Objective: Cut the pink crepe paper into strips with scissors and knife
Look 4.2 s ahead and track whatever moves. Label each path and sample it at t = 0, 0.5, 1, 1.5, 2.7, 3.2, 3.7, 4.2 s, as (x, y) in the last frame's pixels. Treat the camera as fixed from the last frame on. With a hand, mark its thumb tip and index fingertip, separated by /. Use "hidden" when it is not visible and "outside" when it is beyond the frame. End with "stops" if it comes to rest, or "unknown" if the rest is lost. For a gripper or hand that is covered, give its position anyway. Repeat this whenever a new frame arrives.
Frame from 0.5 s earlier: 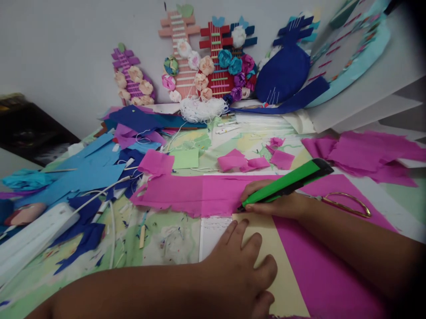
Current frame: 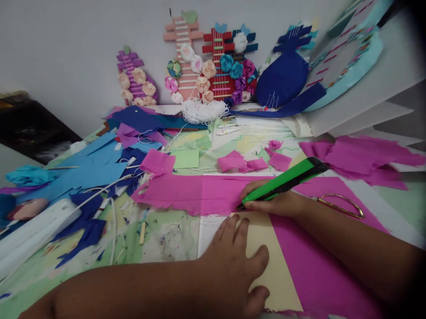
green and black utility knife: (284, 182) (283, 182) (282, 181) (284, 180) (291, 183) (286, 186) (285, 195) (289, 190)
pale yellow card: (266, 257) (266, 256) (267, 256) (267, 257) (264, 263) (263, 270) (262, 268) (262, 273)
left hand: (269, 297)/(267, 247) (267, 296)/(267, 248) (268, 297)/(267, 248) (269, 296)/(264, 242) (274, 308)/(267, 244) (272, 311)/(266, 246) (268, 304)/(262, 251) (269, 308)/(259, 255)
right hand: (246, 208)/(240, 203) (245, 208)/(240, 204) (250, 208)/(242, 203) (249, 210)/(243, 206) (251, 210)/(251, 207) (250, 215)/(249, 207) (249, 222)/(249, 209) (250, 215)/(249, 205)

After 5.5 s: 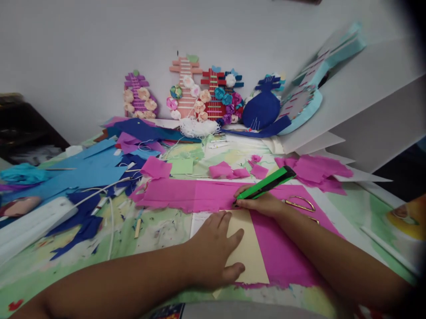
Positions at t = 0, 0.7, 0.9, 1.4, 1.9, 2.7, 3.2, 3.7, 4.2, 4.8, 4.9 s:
green and black utility knife: (265, 185) (269, 187) (269, 184) (271, 184) (272, 183) (274, 188) (275, 182) (275, 185) (276, 183) stops
left hand: (244, 271)/(243, 230) (245, 268)/(244, 229) (244, 268)/(242, 230) (245, 268)/(245, 232) (246, 268)/(244, 232) (245, 262)/(238, 240) (246, 263)/(242, 227) (247, 262)/(242, 227) (245, 262)/(242, 227) (242, 263)/(242, 227) unknown
right hand: (237, 203)/(234, 198) (239, 205)/(236, 199) (240, 203)/(238, 199) (240, 204)/(238, 200) (241, 204)/(240, 200) (240, 206)/(237, 204) (243, 202)/(241, 200) (242, 206)/(238, 206) (243, 204)/(240, 202) (246, 204)/(245, 201) (246, 204)/(244, 201)

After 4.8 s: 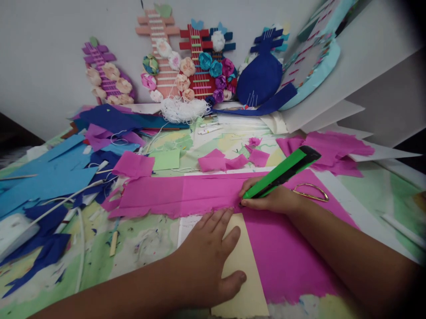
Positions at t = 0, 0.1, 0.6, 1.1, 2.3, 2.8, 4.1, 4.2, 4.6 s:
green and black utility knife: (280, 174) (281, 172) (280, 174) (282, 172) (283, 174) (281, 173) (288, 169) (283, 171) (271, 173)
pale yellow card: (236, 261) (236, 260) (237, 260) (237, 260) (236, 260) (236, 259) (233, 279) (231, 278) (228, 276)
right hand: (243, 204)/(241, 199) (243, 204)/(241, 199) (241, 205)/(238, 200) (242, 202)/(240, 199) (245, 205)/(243, 199) (246, 204)/(244, 200) (246, 191)/(256, 197) (245, 193)/(255, 199) (240, 198)/(254, 202)

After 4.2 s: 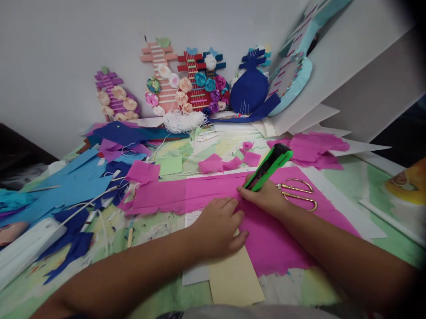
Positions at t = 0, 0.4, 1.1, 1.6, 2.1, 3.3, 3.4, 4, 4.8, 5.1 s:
green and black utility knife: (268, 167) (259, 170) (262, 166) (260, 171) (268, 179) (266, 176) (269, 178) (268, 174) (270, 168) (267, 175)
right hand: (238, 188)/(248, 193) (235, 193)/(247, 196) (235, 190)/(248, 195) (234, 196)/(249, 197) (236, 198)/(250, 196) (236, 199)/(250, 198) (238, 198)/(251, 196) (238, 197)/(252, 197) (240, 195)/(250, 196) (236, 200)/(252, 200)

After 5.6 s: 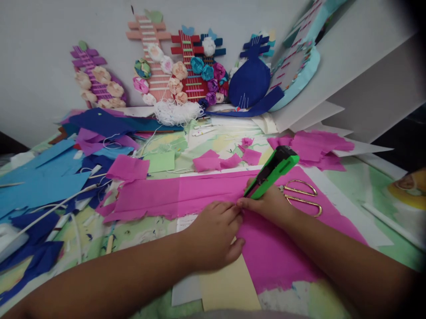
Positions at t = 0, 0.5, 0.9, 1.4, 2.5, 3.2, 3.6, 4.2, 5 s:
green and black utility knife: (271, 174) (267, 173) (264, 175) (273, 169) (288, 192) (281, 188) (282, 187) (282, 190) (283, 183)
right hand: (238, 201)/(251, 201) (238, 203)/(254, 203) (237, 203)/(253, 205) (239, 199)/(250, 199) (244, 206)/(257, 210) (241, 209)/(258, 211) (241, 208)/(257, 210) (240, 211)/(257, 213) (244, 208)/(257, 213)

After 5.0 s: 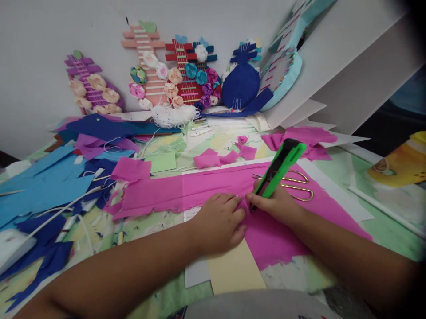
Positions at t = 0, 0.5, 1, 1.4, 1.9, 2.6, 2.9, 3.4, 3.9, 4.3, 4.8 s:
green and black utility knife: (278, 170) (279, 170) (281, 171) (276, 178) (283, 171) (281, 174) (279, 182) (276, 176) (286, 178) (284, 195) (278, 180)
right hand: (245, 195)/(257, 200) (245, 196)/(255, 200) (245, 198)/(257, 201) (242, 203)/(258, 207) (247, 202)/(260, 201) (247, 207)/(260, 205) (244, 211)/(259, 213) (246, 214)/(261, 210) (248, 221)/(262, 212) (245, 227)/(259, 221) (248, 221)/(259, 216)

